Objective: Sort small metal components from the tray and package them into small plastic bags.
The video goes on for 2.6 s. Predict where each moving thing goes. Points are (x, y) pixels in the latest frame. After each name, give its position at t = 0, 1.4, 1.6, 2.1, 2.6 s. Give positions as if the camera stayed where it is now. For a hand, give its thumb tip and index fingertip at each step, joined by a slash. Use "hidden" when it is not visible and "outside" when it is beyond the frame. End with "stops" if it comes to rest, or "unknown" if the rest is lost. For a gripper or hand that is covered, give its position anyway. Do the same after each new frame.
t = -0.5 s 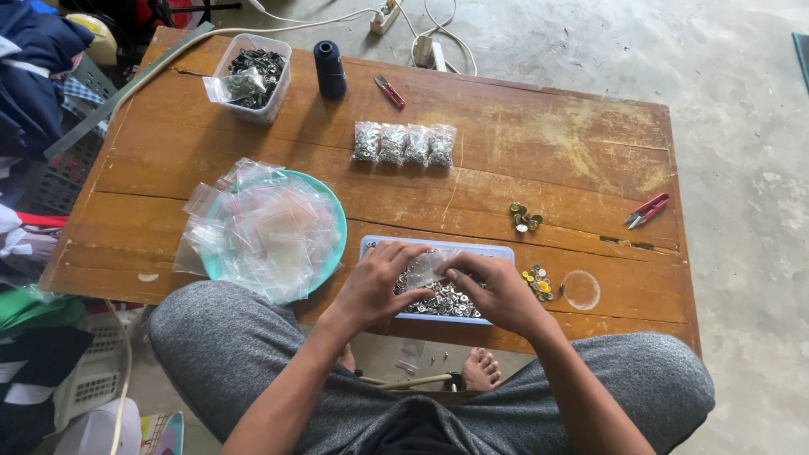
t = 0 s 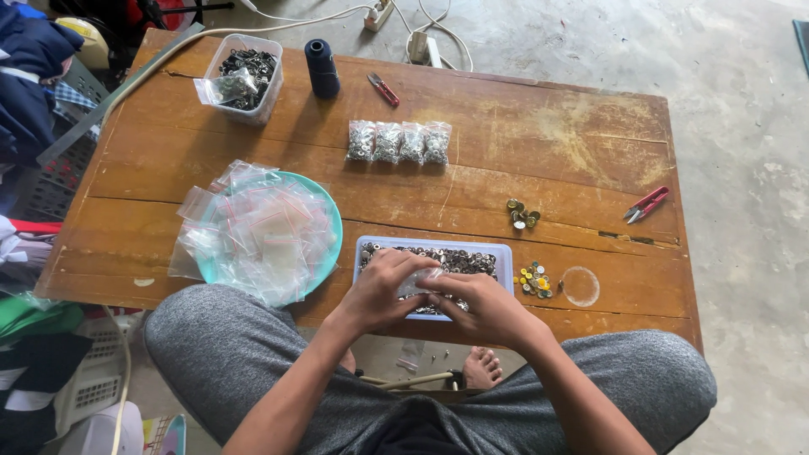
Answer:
left hand: (431, 298)/(438, 264) (440, 284)/(432, 251) (441, 287)/(434, 252) (444, 294)/(437, 262) (433, 279)/(422, 246)
right hand: (432, 296)/(415, 289) (457, 274)/(449, 268) (456, 272)/(447, 263) (453, 272)/(442, 257) (451, 279)/(440, 255)

